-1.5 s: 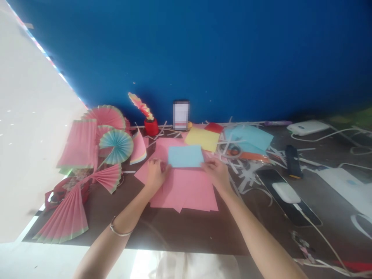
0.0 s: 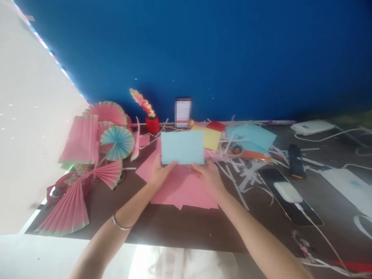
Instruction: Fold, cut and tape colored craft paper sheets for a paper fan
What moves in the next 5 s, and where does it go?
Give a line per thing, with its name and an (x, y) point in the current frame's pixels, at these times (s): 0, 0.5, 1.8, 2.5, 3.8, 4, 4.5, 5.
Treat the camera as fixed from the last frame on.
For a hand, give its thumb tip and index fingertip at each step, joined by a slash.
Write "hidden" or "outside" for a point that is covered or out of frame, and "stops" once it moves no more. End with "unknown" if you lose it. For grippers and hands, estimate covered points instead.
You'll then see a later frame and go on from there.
light blue paper sheet: (183, 148) (185, 147) (182, 160) (180, 159) (186, 160) (191, 159) (174, 152) (174, 152)
left hand: (176, 161)/(168, 153) (172, 158)/(170, 151) (176, 170)/(184, 169) (165, 163)/(173, 162) (169, 166)/(175, 164) (161, 159)/(165, 158) (168, 159)/(169, 157) (167, 159)/(170, 156)
right hand: (192, 161)/(194, 158) (199, 159)/(198, 158) (191, 171)/(184, 171) (201, 167)/(200, 171) (203, 167)/(193, 166) (209, 164)/(200, 162) (201, 162)/(200, 152) (199, 162)/(201, 156)

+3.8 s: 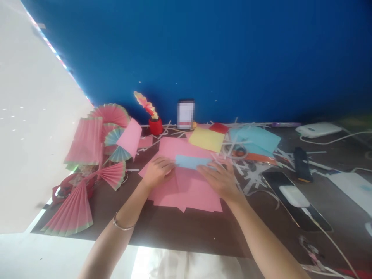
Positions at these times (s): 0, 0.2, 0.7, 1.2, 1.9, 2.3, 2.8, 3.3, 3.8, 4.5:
light blue paper sheet: (189, 162) (195, 161) (178, 154) (177, 154) (186, 159) stops
left hand: (172, 168)/(178, 166) (165, 160)/(168, 160) (171, 161)/(173, 159) (171, 161)/(173, 158) (174, 171)/(178, 168) (173, 171)/(176, 170) (172, 170)/(174, 170) (175, 166)/(169, 165) (174, 166)/(170, 165) (179, 178)/(184, 168)
right hand: (206, 169)/(197, 169) (213, 167)/(203, 164) (204, 164)/(203, 154) (203, 164)/(204, 158) (197, 170)/(195, 174) (197, 171)/(195, 174) (195, 169)/(195, 174) (195, 167)/(198, 172) (194, 167)/(200, 172) (199, 166)/(199, 169)

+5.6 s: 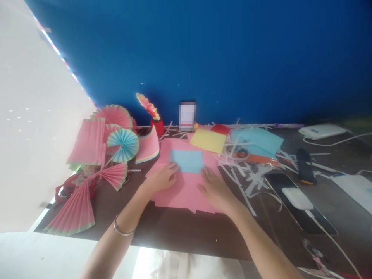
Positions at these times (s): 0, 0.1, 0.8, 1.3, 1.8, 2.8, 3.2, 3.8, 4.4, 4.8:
light blue paper sheet: (187, 161) (187, 161) (184, 162) (185, 165) (175, 157) (189, 165) (207, 163) (189, 167) (188, 166) (192, 186)
left hand: (173, 174)/(179, 169) (173, 173)/(178, 171) (178, 173)/(181, 174) (178, 173)/(183, 175) (164, 163)/(170, 162) (179, 174)/(185, 171) (167, 164)/(171, 162) (184, 173)/(187, 167) (180, 165)/(176, 154) (184, 170)/(188, 166)
right hand: (197, 182)/(200, 170) (197, 179)/(201, 168) (195, 174)/(190, 177) (193, 179)/(195, 185) (211, 168)/(210, 175) (203, 171)/(196, 173) (222, 164)/(215, 162) (203, 171)/(200, 168) (191, 181)/(185, 182) (201, 169)/(197, 162)

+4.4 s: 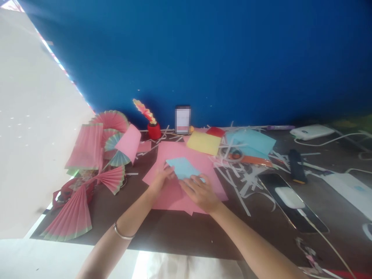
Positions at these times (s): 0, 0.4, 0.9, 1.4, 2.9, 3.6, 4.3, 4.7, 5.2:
light blue paper sheet: (183, 168) (187, 187) (184, 204) (180, 204) (180, 183) (178, 186) (176, 187) stops
left hand: (175, 167)/(172, 157) (179, 172)/(183, 168) (185, 181)/(186, 184) (184, 183)/(180, 189) (167, 164)/(170, 161) (169, 166)/(171, 164) (168, 165)/(168, 163) (169, 168)/(169, 164) (169, 166)/(169, 167)
right hand: (186, 183)/(180, 183) (195, 170)/(191, 164) (188, 175)/(188, 180) (190, 182)/(189, 185) (196, 169)/(195, 165) (194, 171)/(192, 171) (192, 174)/(190, 173) (195, 170)/(194, 174) (195, 169)/(195, 173)

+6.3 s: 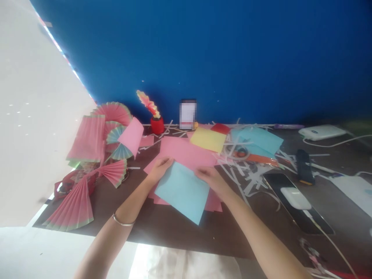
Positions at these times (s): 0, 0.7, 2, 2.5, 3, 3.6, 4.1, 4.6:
light blue paper sheet: (183, 191) (181, 180) (188, 184) (188, 200) (189, 201) (200, 201) (197, 203) (193, 198)
left hand: (173, 158)/(176, 165) (169, 155)/(173, 156) (176, 162)/(174, 161) (187, 176)/(187, 175) (186, 169)/(186, 169) (184, 168)/(183, 173) (183, 169)/(184, 173) (183, 166)/(185, 169)
right hand: (193, 170)/(194, 177) (199, 165)/(206, 176) (200, 165)/(199, 165) (196, 169)/(192, 168) (191, 168)/(186, 169) (187, 166)/(183, 170) (187, 168)/(184, 171) (190, 166)/(188, 168)

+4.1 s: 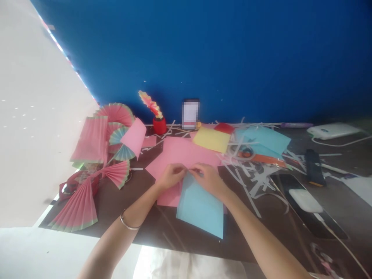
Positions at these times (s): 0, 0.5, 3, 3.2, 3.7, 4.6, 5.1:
light blue paper sheet: (201, 205) (197, 200) (173, 147) (170, 147) (174, 149) stops
dark-handled scissors: (246, 153) (246, 153) (216, 160) (208, 171) (206, 174) stops
left hand: (186, 170)/(187, 174) (186, 167)/(188, 170) (171, 157)/(163, 149) (168, 155)/(159, 149) (173, 157)/(164, 150) (173, 157)/(164, 149) (173, 157)/(167, 151)
right hand: (191, 169)/(188, 172) (194, 167)/(191, 169) (215, 158)/(216, 170) (205, 169)/(210, 180) (204, 172)/(206, 183) stops

